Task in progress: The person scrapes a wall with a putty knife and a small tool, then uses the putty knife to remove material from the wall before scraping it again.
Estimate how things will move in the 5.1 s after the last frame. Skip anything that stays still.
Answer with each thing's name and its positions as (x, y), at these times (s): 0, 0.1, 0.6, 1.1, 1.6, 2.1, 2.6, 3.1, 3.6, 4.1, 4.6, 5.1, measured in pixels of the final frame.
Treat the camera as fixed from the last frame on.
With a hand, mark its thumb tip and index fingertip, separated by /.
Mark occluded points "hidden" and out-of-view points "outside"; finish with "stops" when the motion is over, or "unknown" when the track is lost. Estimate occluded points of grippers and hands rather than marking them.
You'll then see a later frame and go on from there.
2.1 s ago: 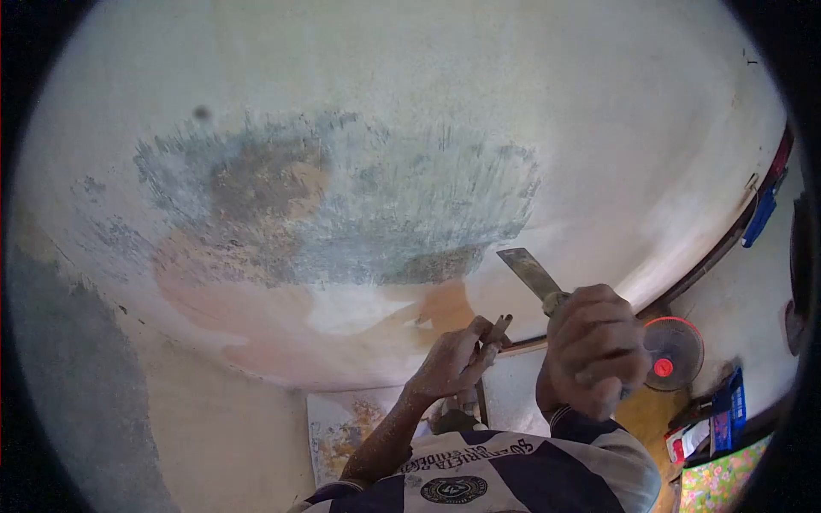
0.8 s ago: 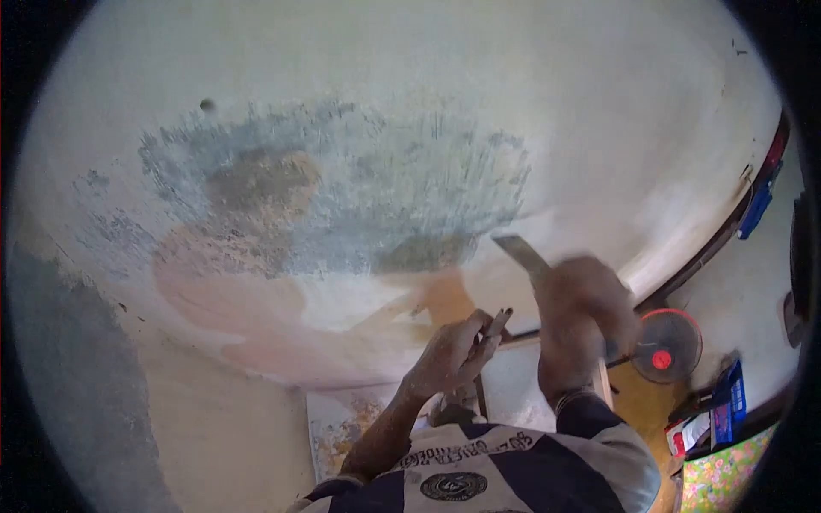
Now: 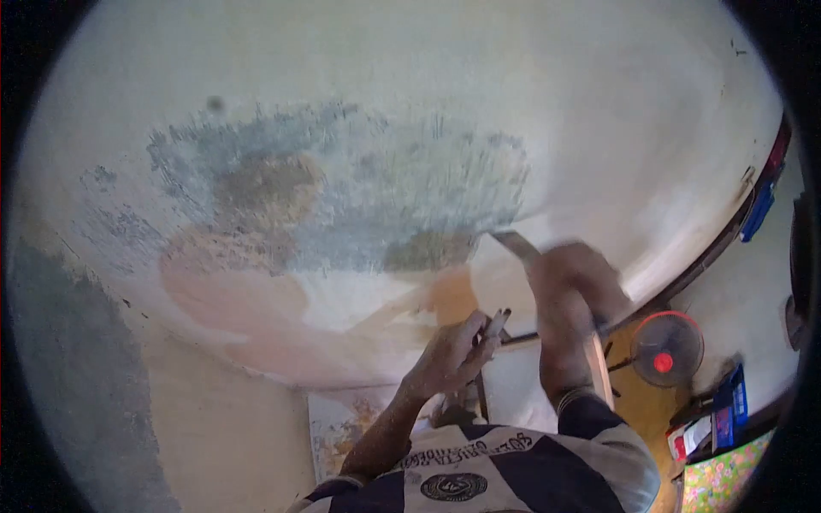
metal putty knife: (534, 260) (529, 257) (543, 271) (544, 274) (518, 263) (524, 271) (533, 319) (505, 304) (489, 305) (488, 303) (488, 286) (485, 305)
white cigarette: (496, 323) (496, 321) (491, 316) (501, 316) (499, 319) (478, 326) (535, 281) (563, 291) (549, 296) (551, 292) (561, 279) (547, 289)
left hand: (493, 339)/(489, 332) (493, 337)/(489, 330) (491, 332)/(486, 324) (494, 332)/(491, 326) (493, 335)/(489, 327) (480, 330)/(480, 317) (530, 290)/(524, 282) (544, 300)/(541, 293) (530, 302)/(526, 294) (529, 298)/(529, 288) (538, 287)/(542, 275) (529, 296)/(532, 284)
right hand: (529, 270)/(537, 285) (519, 255)/(524, 270) (551, 288)/(547, 303) (535, 279)/(540, 281) (521, 271)/(524, 264) (577, 262)/(568, 279) (581, 318)/(566, 318) (518, 324)/(507, 331) (500, 320)/(489, 337) (500, 317)/(489, 340) (496, 307)/(490, 330) (497, 317)/(490, 342)

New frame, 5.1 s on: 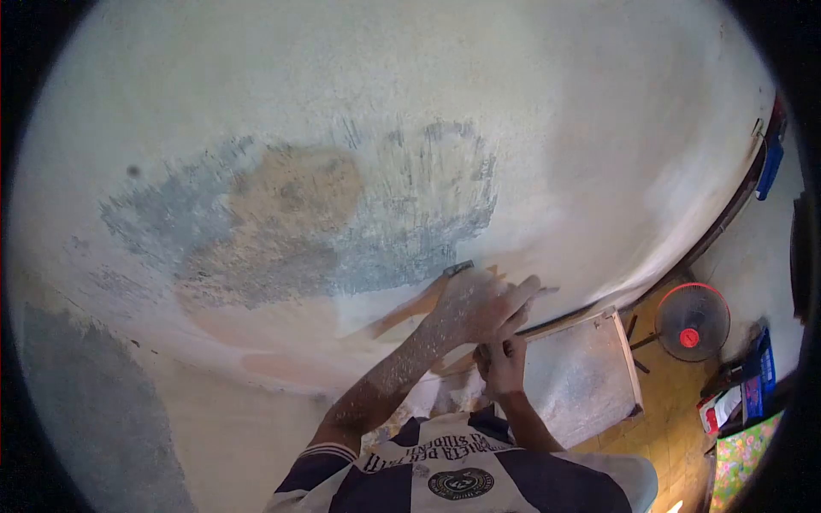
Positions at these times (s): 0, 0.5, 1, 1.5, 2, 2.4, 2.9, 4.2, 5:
left hand: (524, 302)/(526, 288) (524, 297)/(520, 288) (521, 301)/(522, 285) (517, 300)/(515, 290) (520, 298)/(516, 285) (518, 301)/(516, 290) (513, 302)/(508, 293) (526, 292)/(526, 283) (520, 291)/(516, 274)
right hand: (491, 327)/(486, 354) (492, 329)/(489, 350) (489, 324)/(485, 348) (480, 331)/(476, 351) (478, 327)/(473, 349) (480, 323)/(476, 348) (478, 331)/(474, 353) (484, 320)/(477, 344) (480, 331)/(470, 350)

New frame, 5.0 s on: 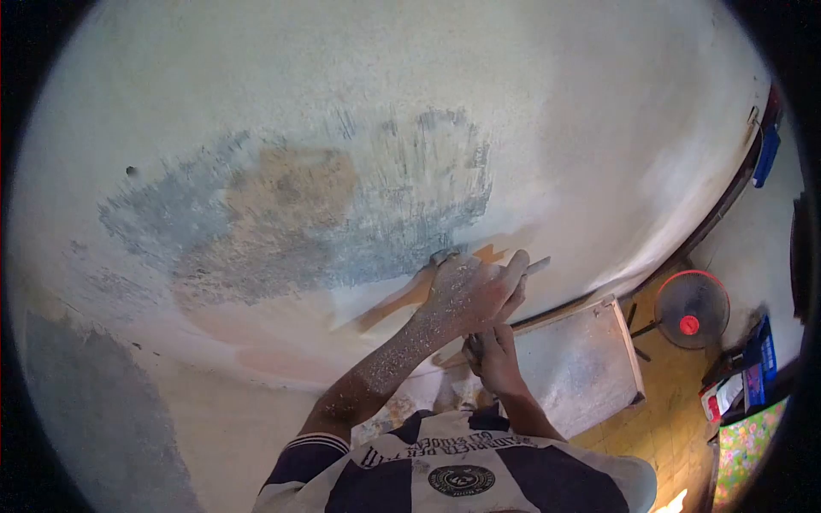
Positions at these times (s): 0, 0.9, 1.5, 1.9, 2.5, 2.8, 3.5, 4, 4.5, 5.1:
metal putty knife: (462, 305) (466, 300) (464, 288) (469, 302) (467, 299) (466, 298) (480, 318) (496, 305) stops
white cigarette: (536, 265) (543, 251) (550, 236) (544, 259) (539, 248) (538, 240) (536, 284) (545, 276) (547, 271) (548, 267)
left hand: (518, 279)/(514, 262) (522, 267)/(516, 256) (526, 256)/(522, 239) (524, 267)/(525, 244) (525, 261)/(521, 239) (521, 257)/(517, 234) (523, 298)/(518, 289) (526, 293)/(522, 283) (530, 287)/(522, 276) (529, 281)/(522, 268)
right hand: (479, 320)/(470, 339) (481, 309)/(471, 329) (477, 300)/(465, 323) (481, 306)/(474, 327) (480, 309)/(469, 328) (481, 305)/(470, 330) (493, 333)/(482, 333) (493, 327)/(508, 307) (503, 316)/(509, 315) (500, 310)/(506, 289)

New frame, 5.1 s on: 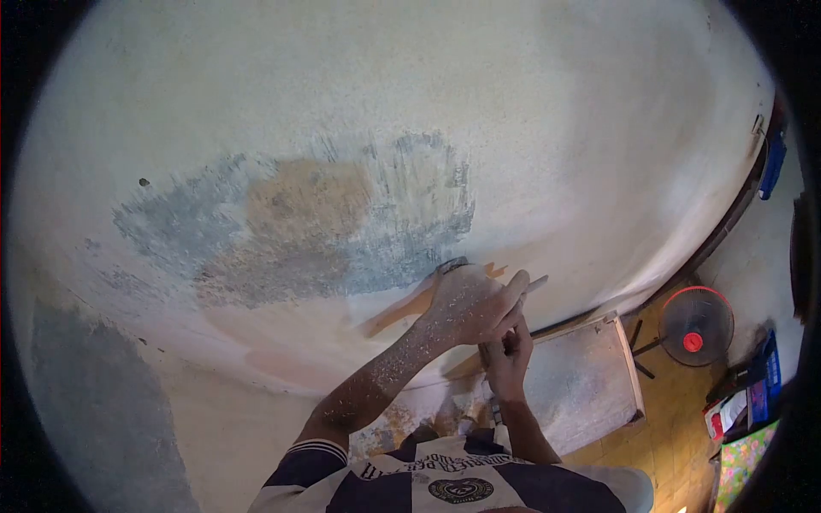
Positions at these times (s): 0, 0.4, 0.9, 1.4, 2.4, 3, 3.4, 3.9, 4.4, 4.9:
right hand: (487, 325)/(496, 304) (492, 318)/(492, 315) (486, 326)/(491, 327) (485, 328)/(501, 301) (481, 328)/(488, 331) (486, 322)/(490, 320) (483, 320)/(488, 317) (484, 324)/(489, 319) (482, 343)/(486, 338) (477, 335)/(487, 313)

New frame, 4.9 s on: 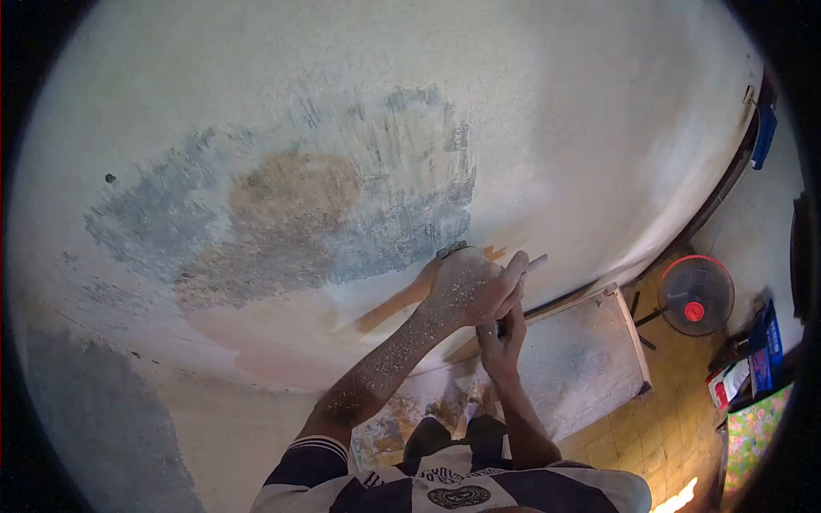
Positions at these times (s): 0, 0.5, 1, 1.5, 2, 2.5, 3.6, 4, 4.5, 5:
metal putty knife: (480, 298) (484, 300) (484, 298) (483, 299) (481, 301) (483, 288) (474, 342) (478, 373) (454, 464) (479, 456)
white cigarette: (534, 264) (538, 264) (533, 263) (530, 265) (527, 266) (539, 250) (488, 324) (438, 408) (419, 479) (489, 447)
left hand: (516, 283)/(508, 267) (519, 282)/(511, 271) (518, 283)/(511, 266) (517, 277)/(508, 267) (513, 282)/(505, 270) (519, 274)/(512, 257) (486, 337)/(483, 323) (442, 423)/(443, 411) (423, 488)/(428, 480) (485, 455)/(485, 446)
right hand: (482, 315)/(490, 291) (489, 319)/(494, 298) (487, 314)/(491, 295) (487, 310)/(492, 294) (483, 318)/(487, 295) (484, 312)/(489, 289) (486, 355)/(484, 347) (475, 398)/(480, 378) (454, 483)/(464, 462) (487, 467)/(497, 445)

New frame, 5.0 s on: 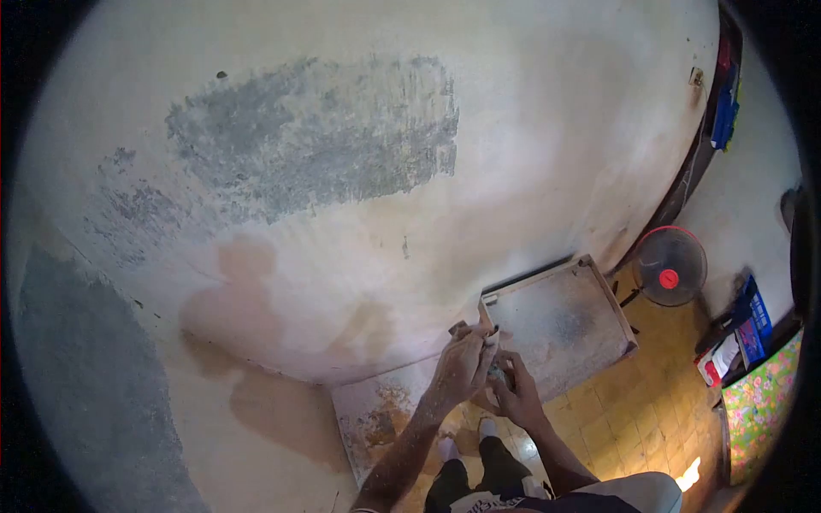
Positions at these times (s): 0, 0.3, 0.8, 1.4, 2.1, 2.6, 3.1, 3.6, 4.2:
metal putty knife: (482, 358) (490, 265) (477, 214) (469, 201) (467, 212) (469, 214) (471, 206) (473, 208) (474, 182)
white cigarette: (491, 336) (503, 235) (509, 181) (510, 166) (508, 182) (509, 185) (512, 174) (513, 177) (524, 145)
left hand: (489, 344)/(487, 336) (503, 250)/(492, 248) (498, 195)/(489, 188) (494, 184)/(491, 173) (493, 194)/(489, 176) (496, 195)/(490, 188) (496, 187)/(490, 182) (498, 196)/(491, 175) (502, 184)/(498, 152)
right hand: (491, 378)/(497, 355) (497, 288)/(501, 270) (482, 228)/(489, 231) (480, 221)/(486, 228) (483, 220)/(489, 230) (483, 221)/(489, 231) (486, 220)/(492, 228) (488, 216)/(496, 224) (489, 198)/(498, 205)

